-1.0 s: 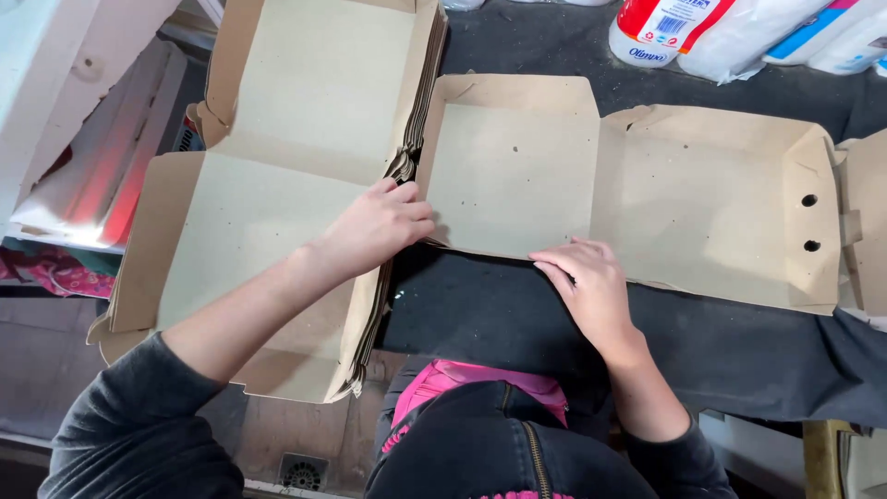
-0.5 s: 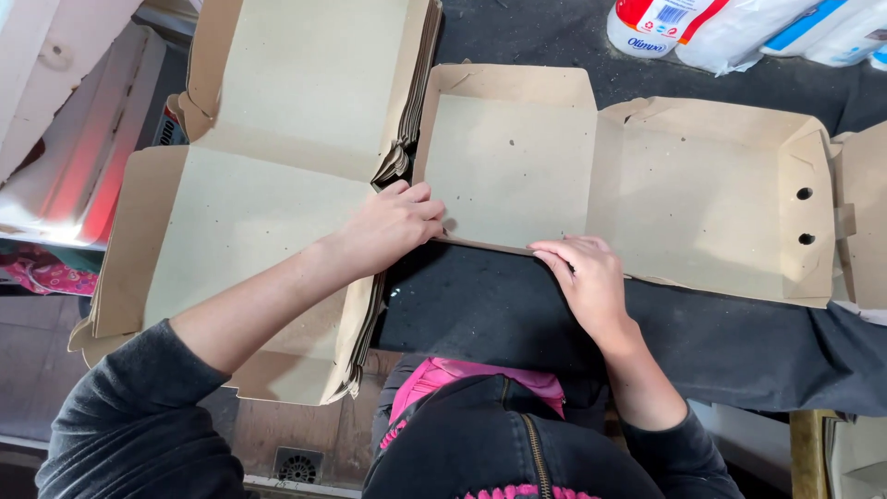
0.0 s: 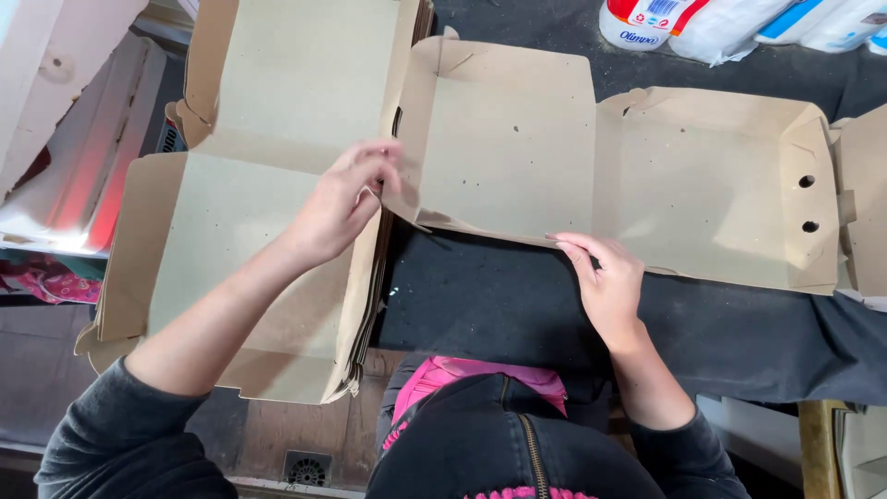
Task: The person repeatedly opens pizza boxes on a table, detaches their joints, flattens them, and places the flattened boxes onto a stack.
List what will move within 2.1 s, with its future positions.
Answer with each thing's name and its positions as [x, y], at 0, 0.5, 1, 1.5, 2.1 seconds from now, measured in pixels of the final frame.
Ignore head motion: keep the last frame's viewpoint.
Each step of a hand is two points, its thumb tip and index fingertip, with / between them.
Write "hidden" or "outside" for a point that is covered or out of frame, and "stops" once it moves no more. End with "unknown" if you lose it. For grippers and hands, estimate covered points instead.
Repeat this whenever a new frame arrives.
open brown cardboard pizza box: [597, 169] [603, 177] [582, 196] [366, 195] [271, 175]
left hand: [377, 198]/[393, 193] [401, 158]/[412, 118] [364, 202]/[369, 143] [183, 457]/[128, 412] [247, 400]/[219, 374]
right hand: [562, 242]/[555, 237] [566, 295]/[562, 285] [727, 288]/[721, 298] [578, 140]/[606, 146] [395, 129]/[393, 88]

